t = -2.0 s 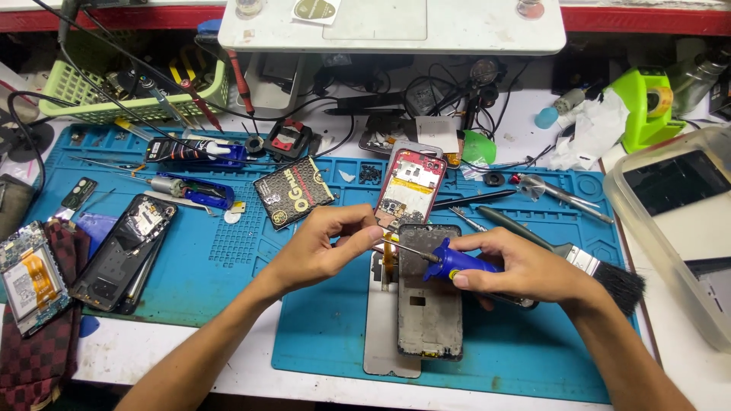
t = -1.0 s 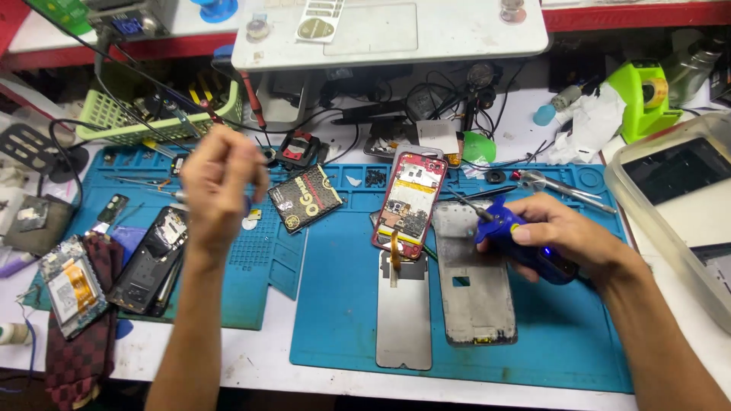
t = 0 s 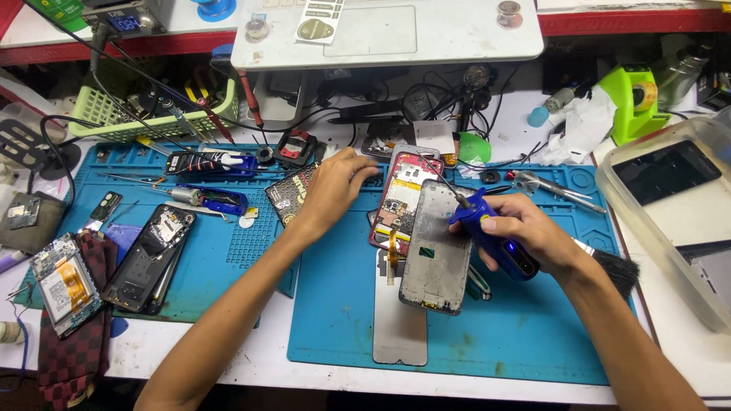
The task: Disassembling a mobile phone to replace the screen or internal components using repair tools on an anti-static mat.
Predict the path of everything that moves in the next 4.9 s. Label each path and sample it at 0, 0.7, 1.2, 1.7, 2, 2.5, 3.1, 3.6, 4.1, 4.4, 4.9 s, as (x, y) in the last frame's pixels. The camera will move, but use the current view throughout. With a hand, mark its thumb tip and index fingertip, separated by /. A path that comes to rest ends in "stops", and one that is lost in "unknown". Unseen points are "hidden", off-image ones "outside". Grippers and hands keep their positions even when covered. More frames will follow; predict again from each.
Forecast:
grey phone midframe: (439, 247) (410, 235) (337, 183) (343, 193) (344, 194) (347, 196) (353, 199) (351, 200) (345, 199) stops
blue electric glue remover tool: (493, 237) (476, 246) (459, 231) (453, 235) (452, 239) (452, 242) (458, 225) (455, 231) (453, 239) stops
left hand: (375, 169)/(374, 172) (396, 180)/(451, 244) (307, 159)/(359, 172) (319, 177)/(367, 194) (322, 179)/(366, 194) (331, 183)/(362, 178) (337, 189)/(365, 170) (335, 182)/(375, 190) (329, 178)/(370, 199) (330, 178)/(370, 204) (325, 176)/(369, 205)
right hand: (481, 224)/(453, 228) (475, 239)/(444, 229) (440, 246)/(433, 216) (435, 256)/(438, 210) (436, 258)/(437, 218) (435, 261)/(438, 225) (440, 238)/(446, 206) (435, 247)/(443, 215) (434, 255)/(438, 221) stops

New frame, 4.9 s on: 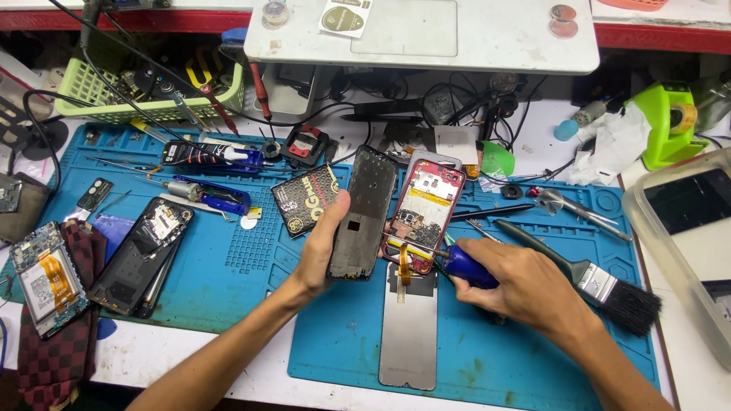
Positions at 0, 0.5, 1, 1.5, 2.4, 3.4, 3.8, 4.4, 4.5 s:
grey phone midframe: (362, 213) (362, 212) (359, 209) (361, 211) (362, 211) (352, 201) stops
left hand: (345, 192)/(388, 224) (347, 189)/(389, 212) (342, 188)/(384, 208) (343, 187)/(386, 210) (343, 192)/(388, 210) (321, 179)/(379, 192) (311, 174)/(368, 184) stops
right hand: (452, 284)/(455, 246) (452, 287)/(452, 249) (451, 287)/(451, 249) (453, 284)/(453, 247) (453, 285)/(455, 247) (450, 290)/(450, 252) (449, 288)/(448, 250) (454, 269)/(461, 233) (456, 264)/(464, 230)

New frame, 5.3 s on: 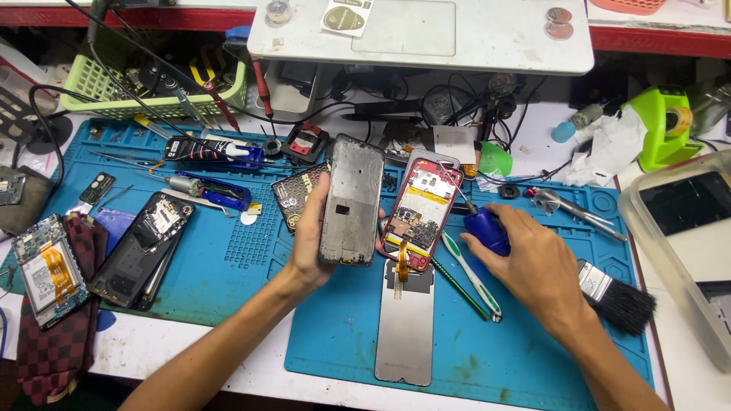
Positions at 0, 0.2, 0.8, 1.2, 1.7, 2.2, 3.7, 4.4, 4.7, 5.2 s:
grey phone midframe: (352, 200) (354, 200) (358, 204) (365, 211) (364, 211) (360, 217) (370, 247) (389, 283) (389, 285) (384, 293)
blue electric glue remover tool: (489, 233) (488, 235) (496, 253) stops
green-handled scraper knife: (460, 290) (460, 290) (460, 290) (460, 290) (460, 290) (445, 271) (485, 246) (472, 303) stops
left hand: (322, 172)/(373, 185) (325, 174)/(373, 187) (332, 181)/(377, 190) (339, 188)/(382, 187) (337, 187)/(385, 188) (332, 190)/(380, 190) (342, 194)/(406, 234) (387, 225)/(433, 228) (391, 229)/(436, 236) (408, 264)/(434, 244)
right hand: (466, 238)/(490, 212) (467, 239)/(488, 207) (528, 208)/(529, 198) (537, 200)/(565, 218) (594, 186)/(597, 175) (452, 287)/(450, 256) (476, 261)/(469, 226) (443, 285)/(445, 269) (432, 284)/(436, 270) (434, 278)/(437, 266)

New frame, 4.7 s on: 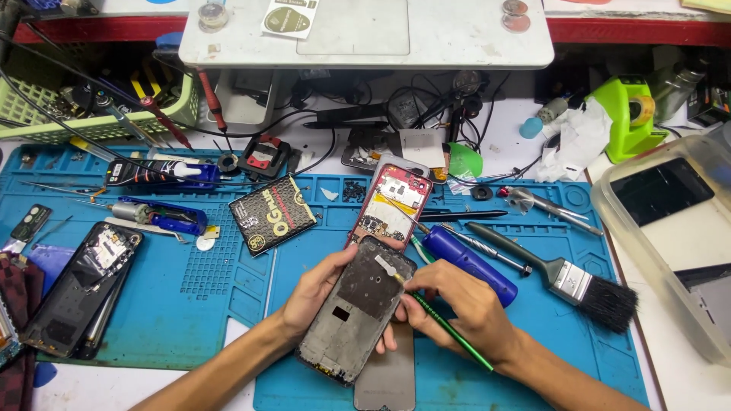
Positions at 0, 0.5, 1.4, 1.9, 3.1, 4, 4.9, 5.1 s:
grey phone midframe: (358, 309) (352, 318) (350, 327) (348, 330) (346, 332) (339, 344) (345, 337) (343, 333)
green-handled scraper knife: (443, 322) (445, 317) (447, 323) (447, 324) (452, 328) (466, 295) (459, 323) (458, 323)
left hand: (355, 247)/(406, 250) (376, 284)/(404, 258) (378, 290)/(406, 270) (377, 296)/(403, 271) (375, 301)/(403, 279) (369, 319)/(410, 308) (376, 306)/(403, 292) (374, 300)/(403, 283)
right hand: (404, 304)/(407, 288) (406, 297)/(408, 284) (404, 301)/(409, 294) (401, 305)/(405, 294) (406, 305)/(409, 298) (418, 297)/(413, 290) (409, 304)/(416, 295) (410, 304)/(410, 293)

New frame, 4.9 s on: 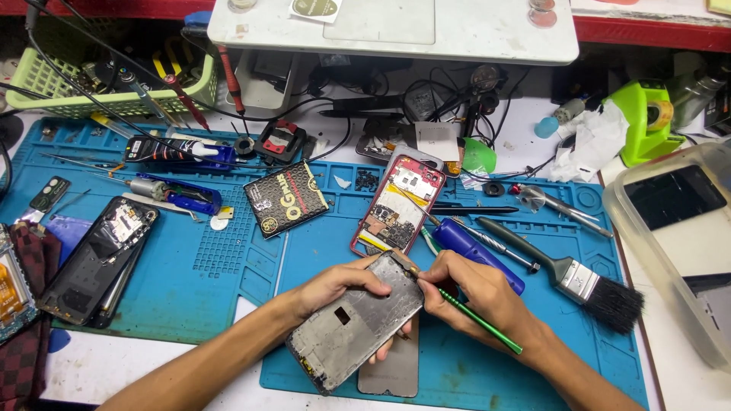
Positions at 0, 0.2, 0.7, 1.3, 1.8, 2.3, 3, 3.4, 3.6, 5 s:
green-handled scraper knife: (468, 313) (467, 313) (471, 307) (466, 317) (462, 317) (470, 311) (460, 312) (459, 323) (458, 319) (454, 318)
right hand: (419, 292)/(427, 284) (420, 293)/(421, 282) (419, 293)/(420, 286) (418, 292)/(424, 285) (413, 297)/(414, 283) stops

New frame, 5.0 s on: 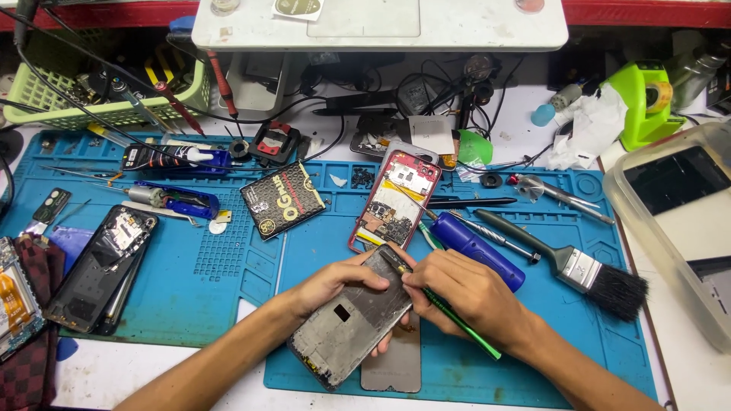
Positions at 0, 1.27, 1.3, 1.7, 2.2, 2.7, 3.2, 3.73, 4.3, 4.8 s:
grey phone midframe: (353, 316) (358, 298) (357, 292) (350, 270) (352, 273) (353, 278) (358, 286) (359, 292) stops
left hand: (385, 286)/(406, 270) (377, 261)/(401, 238) (375, 254)/(396, 229) (364, 243)/(368, 192) (364, 247)/(380, 203) (373, 253)/(381, 231) (385, 260)/(389, 242) (376, 268)/(412, 248) (376, 269)/(412, 248) (379, 278)/(403, 264)

